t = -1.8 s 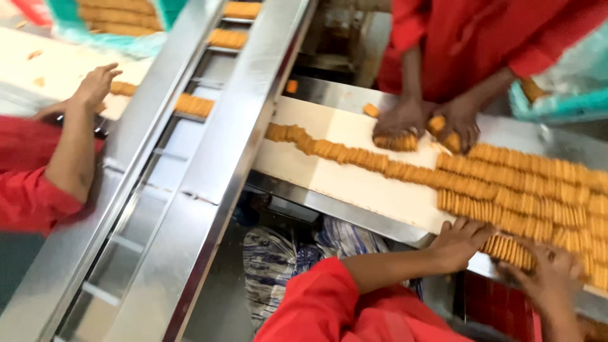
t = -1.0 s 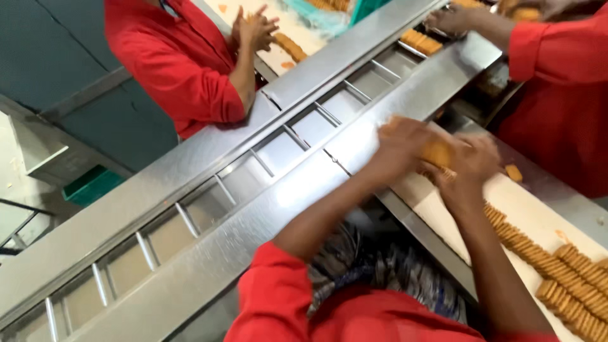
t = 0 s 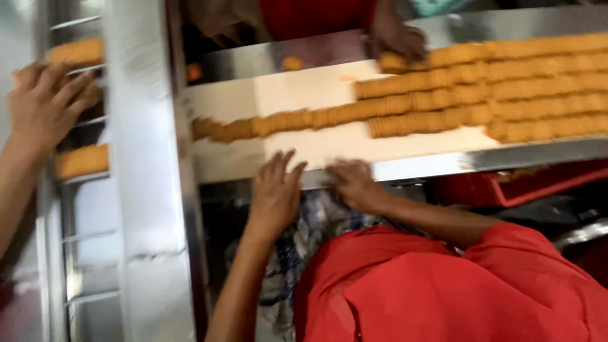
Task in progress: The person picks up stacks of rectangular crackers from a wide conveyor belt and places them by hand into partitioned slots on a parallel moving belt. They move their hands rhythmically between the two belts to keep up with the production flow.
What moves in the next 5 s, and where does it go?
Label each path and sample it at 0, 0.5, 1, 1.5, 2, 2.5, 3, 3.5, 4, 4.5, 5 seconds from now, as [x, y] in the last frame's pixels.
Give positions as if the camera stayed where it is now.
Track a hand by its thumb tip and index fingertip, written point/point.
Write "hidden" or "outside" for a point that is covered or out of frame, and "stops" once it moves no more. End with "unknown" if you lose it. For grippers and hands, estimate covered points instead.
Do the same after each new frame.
stack of golden crackers: [404, 124] [430, 141] [401, 165] [182, 194] outside hidden hidden hidden hidden hidden hidden
small stack of golden crackers: hidden hidden hidden hidden hidden [293, 146] [221, 144] hidden hidden hidden hidden
stack of golden crackers: hidden hidden hidden hidden hidden hidden hidden [330, 133] [330, 133] [342, 150] [308, 152]
left hand: [297, 188]/[301, 165] [414, 165]/[410, 137] [402, 176]/[390, 153] [215, 185]/[194, 179] outside [113, 288]/[105, 274] [107, 221]/[85, 207] [71, 238]/[21, 230] [303, 189]/[297, 154] [337, 164]/[330, 142] [312, 167]/[296, 142]
right hand: [334, 193]/[322, 182] [425, 163]/[426, 139] [404, 177]/[398, 149] [209, 191]/[185, 162] [168, 145]/[141, 130] [295, 168]/[280, 138] [222, 162]/[219, 134] [131, 206]/[125, 194] [342, 206]/[331, 198] [350, 164]/[348, 136] [312, 165]/[304, 138]

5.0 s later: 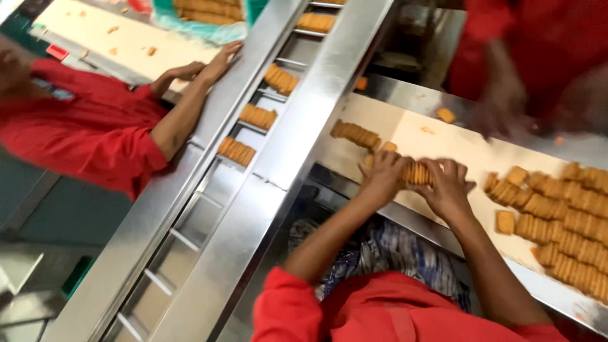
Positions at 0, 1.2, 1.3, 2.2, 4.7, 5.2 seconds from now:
stack of golden crackers: hidden [591, 258] [591, 258] [567, 267] hidden hidden
left hand: [409, 186]/[409, 157] [357, 184]/[371, 172] [407, 208]/[428, 199] [527, 280]/[535, 254] [308, 231]/[308, 213] [470, 215]/[472, 182]
right hand: [411, 185]/[418, 157] [335, 193]/[333, 169] [383, 230]/[383, 214] [553, 289]/[575, 257] [375, 208]/[369, 184] [507, 232]/[532, 204]

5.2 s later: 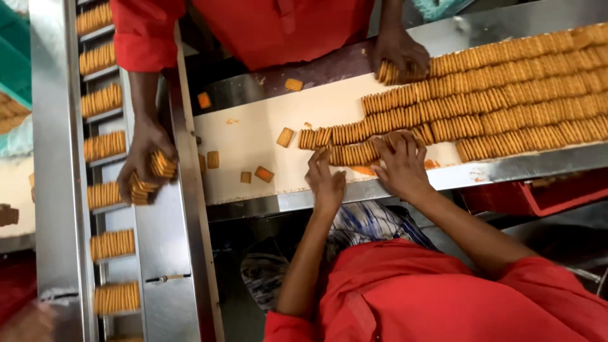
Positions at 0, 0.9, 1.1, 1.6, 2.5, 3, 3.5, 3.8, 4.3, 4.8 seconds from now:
stack of golden crackers: [359, 153] [154, 300] outside outside hidden hidden hidden hidden hidden hidden
stack of golden crackers: hidden hidden hidden hidden hidden hidden [430, 163] [451, 172] [439, 178] [276, 194]
left hand: [344, 173]/[327, 149] [209, 268]/[164, 262] outside outside [69, 155]/[58, 157] outside [336, 192]/[339, 177] [433, 211]/[431, 175] [424, 192]/[417, 168] [288, 213]/[256, 189]
right hand: [375, 170]/[376, 138] [199, 280]/[155, 267] outside [124, 260]/[104, 262] [91, 140]/[87, 138] [86, 161]/[67, 127] [374, 208]/[366, 190] [457, 188]/[471, 157] [452, 191]/[449, 163] [289, 214]/[269, 180]

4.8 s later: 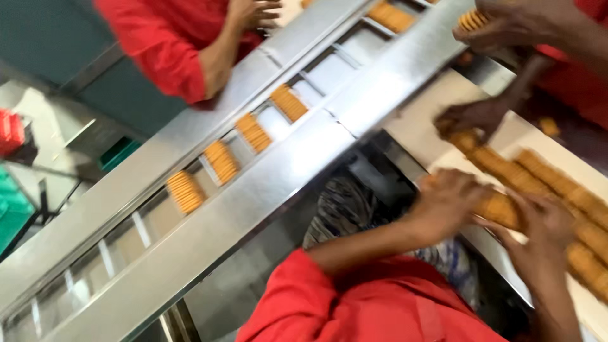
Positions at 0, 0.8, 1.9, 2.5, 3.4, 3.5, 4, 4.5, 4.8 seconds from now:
stack of golden crackers: [496, 207] [238, 188] hidden hidden hidden hidden hidden hidden hidden
stack of golden crackers: hidden hidden [548, 240] [546, 243] [283, 165] [271, 152] [271, 146] [272, 130] [288, 103]
small stack of golden crackers: hidden hidden hidden hidden hidden hidden [522, 165] [477, 126] hidden
left hand: [483, 227]/[492, 187] [205, 155]/[192, 126] [390, 216]/[400, 200] [515, 256]/[531, 223] [296, 172]/[288, 148] [294, 172]/[286, 148] [297, 160]/[293, 139] [283, 135]/[280, 123] [295, 120]/[284, 91]
right hand: [482, 228]/[509, 194] [261, 199]/[233, 202] [458, 238]/[478, 217] [533, 269]/[558, 246] [338, 57]/[331, 43] [372, 78]/[371, 48] [493, 180]/[518, 149] [470, 133]/[488, 123] [312, 116]/[309, 111]

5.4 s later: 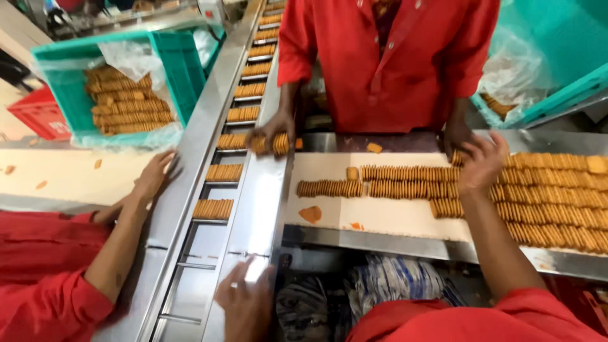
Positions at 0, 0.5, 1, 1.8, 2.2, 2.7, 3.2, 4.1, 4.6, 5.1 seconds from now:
stack of golden crackers: hidden hidden [527, 216] [535, 228] [487, 220] [223, 191] [193, 191] hidden hidden hidden
stack of golden crackers: hidden hidden hidden hidden hidden hidden hidden [407, 206] [382, 203] [162, 291]
stack of golden crackers: hidden hidden hidden hidden hidden hidden hidden [450, 206] [433, 205] [220, 133]
left hand: [266, 285]/[269, 269] [321, 321]/[328, 291] [349, 283]/[354, 261] [515, 255]/[506, 222] [486, 236]/[477, 206] [236, 203]/[212, 186] [152, 209]/[141, 186] [426, 224]/[417, 199] [404, 217]/[401, 193] [177, 294]/[164, 274]
right hand: [484, 148]/[479, 139] [267, 174]/[267, 128] [404, 249]/[387, 237] [534, 247]/[540, 221] [487, 236]/[486, 206] [248, 198]/[229, 174] [236, 156]/[226, 148] [436, 222]/[438, 197] [427, 217]/[428, 192] [221, 150]/[212, 130]

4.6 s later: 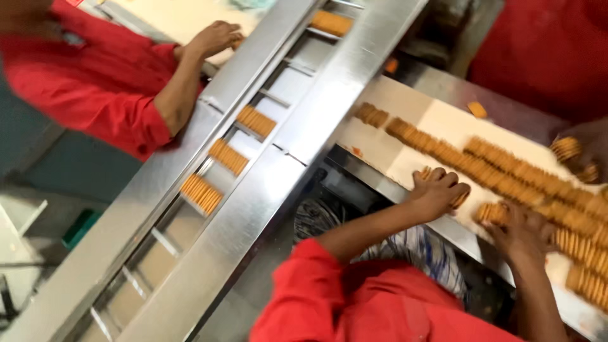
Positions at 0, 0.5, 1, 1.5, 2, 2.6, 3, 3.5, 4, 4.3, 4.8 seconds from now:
stack of golden crackers: [443, 187] [210, 165] [239, 113] hidden hidden hidden hidden hidden hidden hidden hidden
stack of golden crackers: [499, 216] [312, 37] [323, 32] hidden hidden hidden hidden hidden hidden hidden hidden
single rectangular cracker: hidden hidden hidden [451, 201] [518, 253] [530, 262] hidden hidden hidden hidden hidden
left hand: [458, 212]/[471, 188] [221, 173]/[216, 152] [262, 149]/[258, 128] [443, 219]/[463, 199] [511, 263]/[537, 248] [517, 274]/[551, 253] [517, 268]/[542, 242] [512, 261]/[533, 233] [507, 258]/[528, 230] [502, 252]/[519, 225] [490, 244]/[511, 213]
right hand: [482, 224]/[503, 201] [307, 56]/[307, 30] [324, 125]/[321, 105] [494, 281]/[483, 259] outside outside outside [607, 315]/outside outside outside outside

